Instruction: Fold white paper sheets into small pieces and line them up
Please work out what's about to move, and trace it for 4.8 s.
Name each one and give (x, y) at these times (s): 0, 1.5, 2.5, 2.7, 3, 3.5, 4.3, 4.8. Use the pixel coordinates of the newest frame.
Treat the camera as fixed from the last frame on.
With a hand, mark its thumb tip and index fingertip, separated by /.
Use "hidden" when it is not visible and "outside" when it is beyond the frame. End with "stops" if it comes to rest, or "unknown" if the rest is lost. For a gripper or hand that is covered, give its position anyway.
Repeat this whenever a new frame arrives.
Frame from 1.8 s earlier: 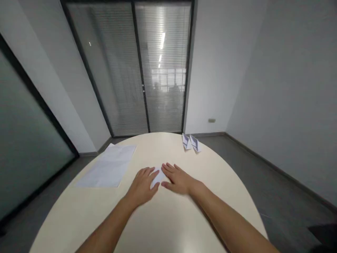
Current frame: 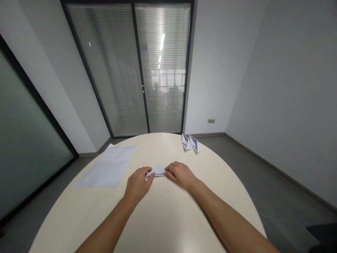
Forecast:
left hand: (152, 173)/(152, 170) (160, 182)/(164, 180) (158, 180)/(161, 181) (159, 183)/(162, 183) (159, 179)/(161, 181) (159, 180)/(162, 182) (158, 183)/(159, 171) (155, 173)/(155, 163)
right hand: (165, 172)/(165, 172) (166, 170)/(163, 168) (164, 184)/(160, 172) (163, 184)/(160, 173) (164, 184)/(160, 173) (163, 184)/(160, 173) (163, 184)/(160, 166) (165, 173)/(158, 160)

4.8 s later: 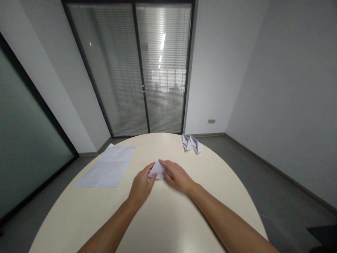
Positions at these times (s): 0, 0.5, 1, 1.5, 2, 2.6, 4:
small folded white paper boat: (158, 170) (160, 173) (160, 169) (160, 166) (162, 171) (160, 173) (160, 177)
left hand: (155, 173)/(155, 164) (155, 172)/(157, 171) (148, 168)/(149, 167) (145, 170)/(148, 168) (146, 173)/(150, 172) (154, 177)/(160, 171) (156, 178)/(162, 173)
right hand: (165, 174)/(158, 161) (163, 170)/(160, 169) (172, 161)/(169, 160) (177, 164)/(171, 161) (166, 176)/(162, 163) (165, 174)/(162, 173) unknown

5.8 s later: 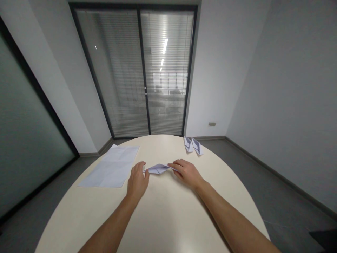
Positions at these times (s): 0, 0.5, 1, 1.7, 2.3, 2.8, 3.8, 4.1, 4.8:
small folded white paper boat: (159, 169) (171, 154) (176, 147) (182, 140) (183, 145) stops
large white paper sheet: (112, 167) (112, 167) (112, 167) (112, 167) (140, 173) (164, 195) (165, 194) (165, 186) (161, 177)
left hand: (146, 170)/(146, 163) (146, 173)/(147, 165) (149, 174)/(149, 166) (150, 172)/(151, 165) (168, 184)/(165, 181) (160, 179)/(159, 170) (155, 170)/(153, 163) (164, 180)/(163, 170) (159, 174)/(158, 167)
right hand: (175, 170)/(168, 165) (177, 165)/(172, 159) (178, 154)/(175, 151) (179, 152)/(178, 144) (173, 166)/(171, 159) (172, 174)/(170, 171) (166, 180)/(165, 167) (169, 174)/(167, 167) (165, 179)/(165, 166)

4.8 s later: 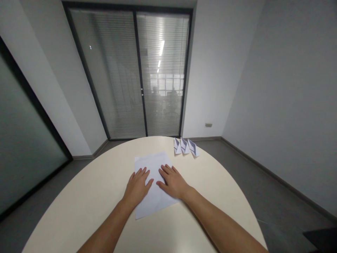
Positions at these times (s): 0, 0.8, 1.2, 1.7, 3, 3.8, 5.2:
large white paper sheet: (155, 181) (157, 171) (155, 169) (154, 168) (152, 169) (153, 169) (154, 170)
left hand: (151, 179)/(150, 171) (151, 179)/(151, 172) (156, 186)/(155, 175) (155, 191)/(155, 180) (150, 190)/(154, 186) (141, 177)/(141, 173) (142, 182)/(142, 176)
right hand: (156, 185)/(158, 170) (158, 199)/(155, 174) (158, 194)/(156, 174) (161, 196)/(157, 176) (164, 188)/(161, 182) (170, 173)/(171, 178) (172, 171)/(176, 175)

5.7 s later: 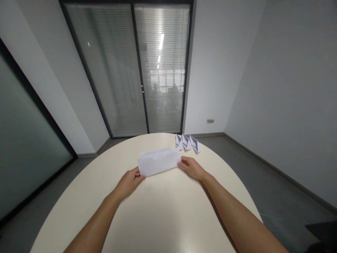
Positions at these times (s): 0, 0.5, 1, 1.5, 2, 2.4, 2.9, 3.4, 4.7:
large white paper sheet: (159, 162) (159, 159) (158, 161) (157, 163) (157, 167) (169, 175) (166, 177) (162, 173) (157, 167)
left hand: (146, 176)/(149, 171) (144, 170)/(143, 162) (142, 169)/(139, 159) (141, 171)/(137, 158) (146, 177)/(149, 169) (154, 177)/(160, 173) (153, 179)/(159, 175) (158, 187)/(162, 175) (152, 177)/(154, 178)
right hand: (178, 163)/(183, 167) (177, 162)/(180, 164) (177, 162)/(177, 154) (177, 165)/(174, 155) (173, 168)/(169, 161) (160, 190)/(157, 171) (170, 174)/(172, 160) (168, 179)/(167, 163) (172, 179)/(164, 173)

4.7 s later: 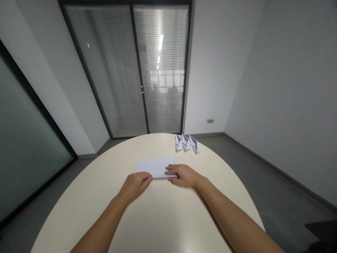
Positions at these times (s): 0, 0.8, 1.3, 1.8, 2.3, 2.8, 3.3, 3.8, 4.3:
large white paper sheet: (156, 169) (157, 168) (159, 176) (154, 173) (157, 170) (161, 180) (162, 176) (159, 174) (162, 175)
left hand: (152, 178)/(153, 180) (146, 170)/(144, 172) (144, 166)/(139, 162) (140, 167)/(141, 167) (138, 164)/(140, 165) (156, 184)/(157, 169) (154, 178)/(154, 170) (155, 178)/(153, 168) (157, 180)/(157, 169)
right hand: (171, 180)/(164, 174) (172, 165)/(173, 164) (172, 160)/(172, 155) (175, 163)/(173, 155) (170, 174)/(164, 165) (167, 173)/(160, 167) (169, 173)/(168, 163) (159, 183)/(159, 168) (164, 181)/(162, 166)

